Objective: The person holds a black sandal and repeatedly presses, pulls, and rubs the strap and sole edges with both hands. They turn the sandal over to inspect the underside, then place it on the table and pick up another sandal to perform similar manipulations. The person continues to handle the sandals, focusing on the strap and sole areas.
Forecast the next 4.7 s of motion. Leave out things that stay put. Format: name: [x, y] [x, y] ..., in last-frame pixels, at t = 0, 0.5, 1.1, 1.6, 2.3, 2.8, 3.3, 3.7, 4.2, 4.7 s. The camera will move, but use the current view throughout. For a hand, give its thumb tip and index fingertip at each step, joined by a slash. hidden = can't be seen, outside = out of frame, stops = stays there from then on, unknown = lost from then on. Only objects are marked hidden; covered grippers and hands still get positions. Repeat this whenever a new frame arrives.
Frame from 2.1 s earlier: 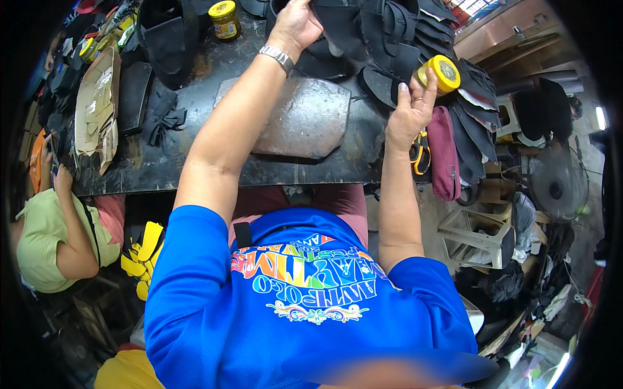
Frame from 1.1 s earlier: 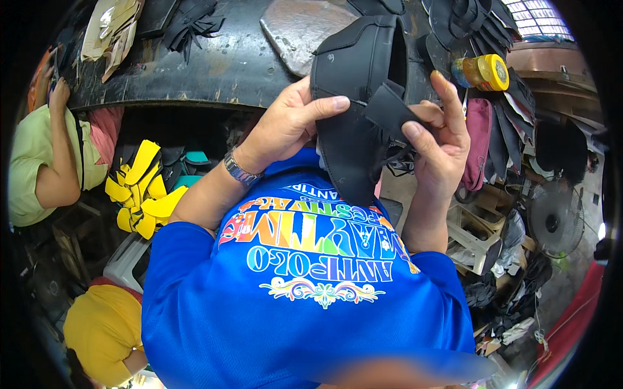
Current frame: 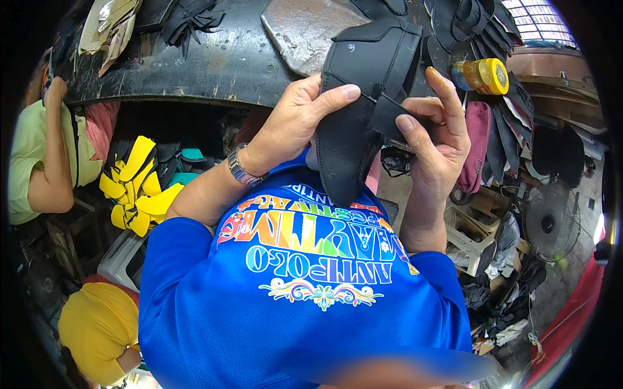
black tasseled shoe upper: [362, 107] [363, 106] [361, 107] [360, 109] [355, 106] [354, 106] [351, 107] [349, 108] stops
right hand: [395, 122]/[426, 71] [390, 115]/[422, 63] [387, 114]/[414, 62] [385, 116]/[411, 61] [380, 110]/[403, 58] [374, 109]/[402, 60] [370, 108]/[392, 56] [368, 107]/[389, 55] [364, 109]/[383, 52] [366, 100]/[398, 39]

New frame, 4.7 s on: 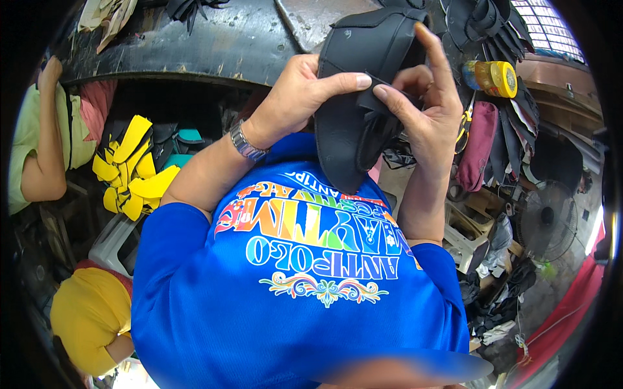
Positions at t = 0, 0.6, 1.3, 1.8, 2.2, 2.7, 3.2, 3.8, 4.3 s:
black tasseled shoe upper: [360, 95] [362, 98] [362, 100] [359, 97] [347, 93] [347, 101] [343, 103] [348, 109] [343, 110]
left hand: [364, 82]/[369, 76] [374, 74]/[380, 72] [371, 75]/[378, 73] [353, 92]/[357, 78] [333, 89]/[343, 77] [342, 114]/[350, 89] [343, 105]/[351, 85] [341, 90]/[349, 84] [339, 103]/[346, 85]
right hand: [382, 89]/[421, 31] [382, 108]/[413, 59] [382, 109]/[392, 68] [416, 97]/[464, 56] [382, 101]/[416, 52] [358, 111]/[386, 53] [362, 110]/[385, 52] [366, 115]/[391, 56] [365, 114]/[393, 59]

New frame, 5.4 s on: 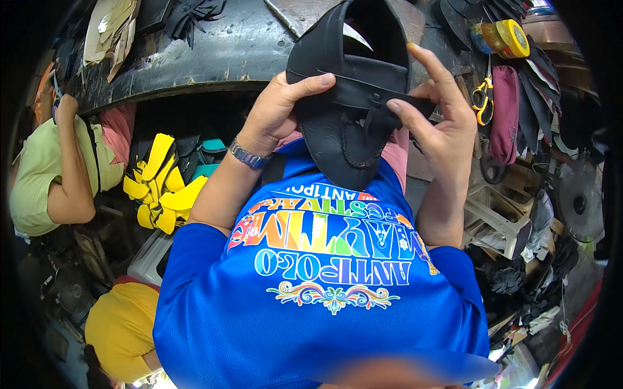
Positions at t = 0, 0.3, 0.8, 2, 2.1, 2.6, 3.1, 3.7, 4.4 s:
black tasseled shoe upper: [350, 91] [352, 93] [371, 93] [356, 94] [352, 96] [350, 98] [344, 99] [369, 90] [368, 91]
left hand: [329, 81]/[336, 68] [326, 83]/[338, 73] [352, 62]/[372, 73] [306, 35]/[312, 15] [348, 42]/[356, 25] [373, 70]/[368, 63] [369, 82]/[358, 67] [359, 107]/[359, 92] [353, 100]/[359, 81]
right hand: [391, 109]/[408, 49] [403, 102]/[427, 44] [397, 116]/[426, 68] [402, 107]/[441, 55] [395, 107]/[436, 52] [402, 95]/[442, 54] [392, 90]/[427, 50] [409, 89]/[418, 46] [387, 92]/[441, 40]

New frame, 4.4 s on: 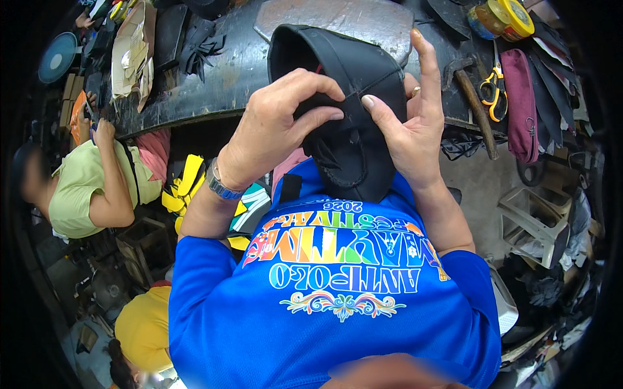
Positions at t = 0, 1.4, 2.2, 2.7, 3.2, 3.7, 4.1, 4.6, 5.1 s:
black tasseled shoe upper: [348, 105] [343, 107] [343, 108] [346, 114] stops
left hand: [336, 116]/[337, 96] [340, 94]/[333, 90] [348, 103]/[341, 92] [360, 109]/[356, 97] [362, 107]/[358, 95] [363, 112]/[358, 100] [365, 112]/[360, 100] stops
right hand: [371, 101]/[413, 34] [377, 105]/[412, 44] [391, 93]/[442, 42] [384, 99]/[412, 29] [390, 97]/[414, 34] [390, 104]/[412, 35] [389, 104]/[402, 41] [391, 104]/[415, 38] [391, 107]/[399, 38]

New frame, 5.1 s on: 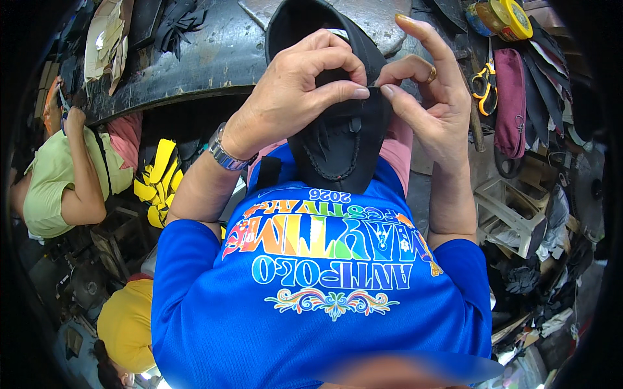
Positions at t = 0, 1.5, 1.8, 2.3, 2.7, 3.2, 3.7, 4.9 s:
black tasseled shoe upper: [335, 101] [334, 105] [334, 106] [337, 103] [347, 96] [342, 93] [340, 90] [335, 95]
left hand: [361, 97]/[354, 85] [360, 99]/[353, 87] [361, 99]/[353, 87] [355, 97]/[345, 86] [350, 93]/[340, 85] [345, 87]/[333, 78] [344, 84]/[333, 76] [342, 80]/[325, 69]
right hand: [386, 92]/[403, 22] [383, 91]/[405, 30] [383, 90]/[403, 27] [409, 91]/[461, 43] [374, 99]/[426, 38] [370, 99]/[420, 35] [368, 97]/[418, 34] [380, 88]/[409, 29]

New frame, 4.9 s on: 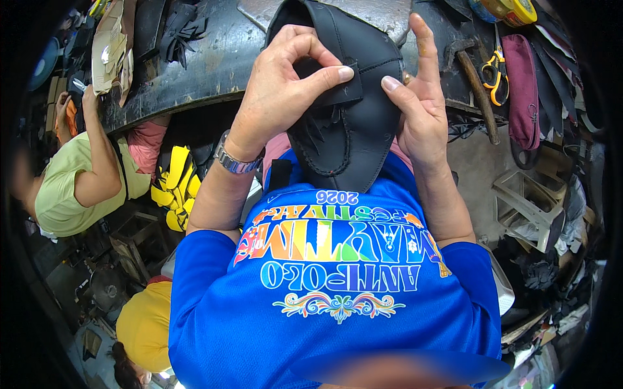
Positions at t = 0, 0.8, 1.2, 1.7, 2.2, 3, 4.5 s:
black tasseled shoe upper: [341, 93] [340, 95] [328, 97] [331, 96] [334, 95] [335, 94] [346, 87]
left hand: [347, 79]/[330, 68] [343, 73]/[344, 59] [302, 67]/[317, 54] [315, 70]/[325, 57] [341, 74]/[343, 61] [326, 48]/[323, 32] [295, 79]/[314, 66]
right hand: [386, 84]/[411, 21] [378, 86]/[411, 18] [359, 112]/[376, 32] [353, 106]/[377, 17] [346, 92]/[383, 15] [361, 80]/[350, 69] [404, 69]/[383, 61]

